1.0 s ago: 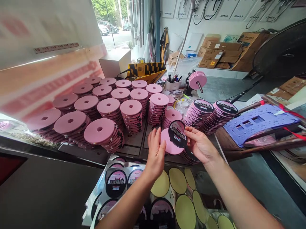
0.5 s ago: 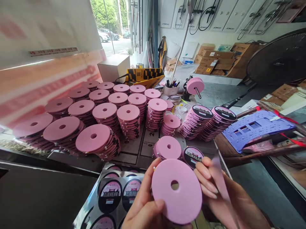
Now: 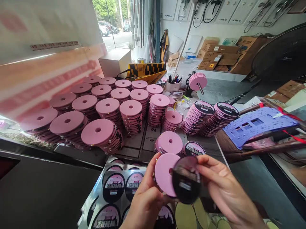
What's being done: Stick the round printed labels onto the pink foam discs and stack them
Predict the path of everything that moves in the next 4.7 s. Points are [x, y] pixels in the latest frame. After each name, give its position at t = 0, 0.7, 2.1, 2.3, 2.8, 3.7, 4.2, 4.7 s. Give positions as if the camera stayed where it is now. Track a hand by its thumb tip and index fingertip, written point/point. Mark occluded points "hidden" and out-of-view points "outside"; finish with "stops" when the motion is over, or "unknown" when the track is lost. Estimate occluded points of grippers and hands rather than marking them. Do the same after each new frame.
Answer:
pink foam disc: [168, 174] [173, 175] [172, 177] [173, 177] [173, 178] [173, 177] [171, 177] [200, 152]
round black and pink label: [186, 180] [185, 209] [175, 181] [175, 181] [175, 181] [173, 180] [171, 178] [200, 150]
glossy label backing sheet: [139, 205] [139, 205] [139, 205] [139, 205] [139, 205] [139, 205] [139, 205] [152, 201]
left hand: [164, 199]/[160, 154] [172, 198]/[164, 158] [170, 200]/[166, 159] [171, 198]/[165, 159] [172, 197]/[165, 159] [172, 196]/[165, 158] [169, 180]/[164, 160] [153, 182]/[159, 171]
right hand: [199, 170]/[198, 166] [194, 184]/[193, 181] [186, 169]/[187, 167] [185, 170]/[186, 168] [185, 170]/[186, 168] [185, 171]/[185, 169] [180, 170]/[179, 160] [207, 145]/[205, 142]

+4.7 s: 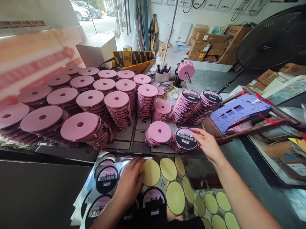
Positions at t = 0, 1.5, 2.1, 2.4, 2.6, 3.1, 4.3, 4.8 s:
round black and pink label: [154, 202] [154, 202] [154, 202] [154, 202] [154, 202] [175, 175] [182, 195] [152, 118]
glossy label backing sheet: [142, 190] [150, 191] [153, 182] [154, 184] [155, 182] [156, 180] [157, 182] [154, 181]
left hand: [143, 172]/[148, 161] [172, 198]/[173, 169] [171, 188]/[173, 167] [171, 183]/[172, 166] [172, 175]/[174, 163] [173, 170]/[174, 164] [163, 164]/[169, 161] [151, 134]/[149, 124]
right hand: [191, 133]/[190, 130] [172, 190]/[174, 172] [171, 187]/[174, 168] [172, 182]/[175, 168] [175, 177]/[174, 167] [177, 170]/[174, 168] [197, 183]/[191, 185] [163, 121]/[165, 119]

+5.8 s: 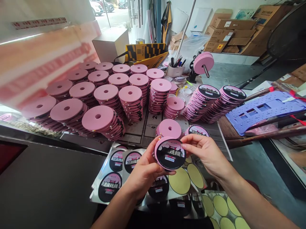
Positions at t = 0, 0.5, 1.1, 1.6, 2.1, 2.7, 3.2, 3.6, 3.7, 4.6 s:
pink foam disc: [168, 153] [169, 153] [169, 154] [169, 155] [174, 157] [200, 131] [202, 135] stops
round black and pink label: [171, 155] [171, 155] [170, 155] [169, 155] [174, 158] [201, 130] [203, 134] stops
round black and pink label: [157, 159] [157, 159] [157, 159] [157, 159] [157, 159] [157, 159] [157, 159] [157, 159] [157, 159] [158, 168]
glossy label backing sheet: [165, 176] [165, 176] [165, 176] [165, 176] [165, 176] [165, 176] [168, 174] [169, 176] [168, 175] [165, 182]
left hand: [165, 171]/[162, 138] [167, 168]/[162, 138] [168, 169]/[162, 138] [168, 167]/[161, 138] [171, 157]/[165, 139] [157, 161]/[160, 155] [143, 159]/[143, 149] [148, 156]/[148, 154] [150, 156]/[150, 155] [157, 167]/[159, 163]
right hand: [180, 145]/[180, 144] [179, 147]/[180, 145] [179, 147]/[179, 145] [178, 146]/[178, 145] [185, 147]/[181, 137] [210, 124]/[209, 121] unknown

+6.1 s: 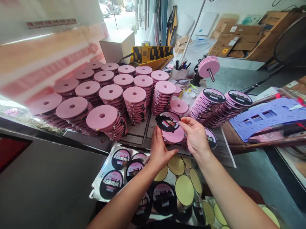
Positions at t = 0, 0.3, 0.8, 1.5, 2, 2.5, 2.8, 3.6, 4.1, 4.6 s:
pink foam disc: [173, 133] [169, 135] [167, 136] [167, 156] [167, 156] [167, 155] [167, 155] [212, 133] [208, 139] [208, 139]
round black and pink label: [167, 122] [168, 121] [172, 122] [168, 154] [169, 156] [168, 157] [167, 156] [213, 131] [208, 138] [208, 138]
glossy label backing sheet: [168, 181] [168, 181] [168, 181] [168, 181] [168, 181] [168, 181] [168, 181] [168, 181] [168, 183] [163, 185]
right hand: [179, 122]/[182, 119] [178, 123]/[182, 122] [182, 127]/[186, 125] [179, 151]/[181, 147] [180, 152]/[182, 149] [180, 152]/[182, 150] [180, 153]/[181, 150] [219, 131]/[218, 126] [208, 142]/[207, 139] [144, 167]/[143, 167]

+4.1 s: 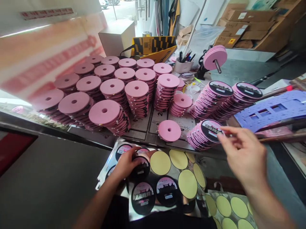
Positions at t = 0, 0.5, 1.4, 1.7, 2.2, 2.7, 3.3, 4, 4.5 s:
pink foam disc: [169, 130] [169, 130] [169, 130] [170, 133] [168, 150] stops
round black and pink label: [140, 168] [138, 168] [157, 175] [169, 126] [168, 145] [169, 150] stops
glossy label backing sheet: [170, 176] [165, 179] [166, 183] [169, 176] stops
left hand: [141, 160]/[142, 149] [144, 161]/[147, 150] [142, 147]/[146, 140] [163, 135]/[160, 124] [161, 157]/[160, 135] [163, 162]/[160, 137] [164, 159]/[160, 136] [165, 160]/[160, 136] [167, 159]/[161, 135]
right hand: [211, 136]/[210, 132] [146, 161]/[145, 162] [170, 160]/[168, 162] [179, 126]/[182, 124] [179, 141]/[182, 137] [180, 144]/[181, 140] [179, 145]/[181, 141] [180, 144]/[181, 140] [179, 143]/[178, 141]

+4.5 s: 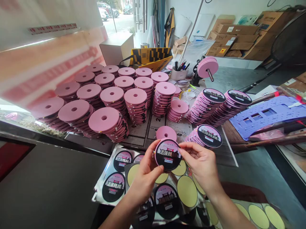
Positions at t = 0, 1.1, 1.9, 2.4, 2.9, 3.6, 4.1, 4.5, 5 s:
pink foam disc: [168, 155] [214, 137] stops
pink foam disc: [166, 134] [166, 134] [166, 134] [166, 134] [166, 134] [163, 157] [164, 163] stops
round black and pink label: [168, 155] [215, 136] stops
round black and pink label: [143, 211] [143, 211] [143, 211] [141, 210] [151, 187] [164, 156] [165, 165] stops
glossy label backing sheet: [169, 181] [171, 184] [170, 191] [170, 192] [166, 183] stops
left hand: [167, 165]/[160, 141] [134, 171]/[133, 161] [139, 191]/[142, 189] [139, 186]/[141, 180] [137, 163]/[130, 148] [161, 165]/[156, 143] [159, 181]/[157, 149] [162, 179]/[158, 148] [164, 179]/[159, 148]
right hand: [178, 149]/[177, 147] [221, 134]/[225, 129] [150, 200]/[148, 193] [151, 197]/[146, 199] unknown

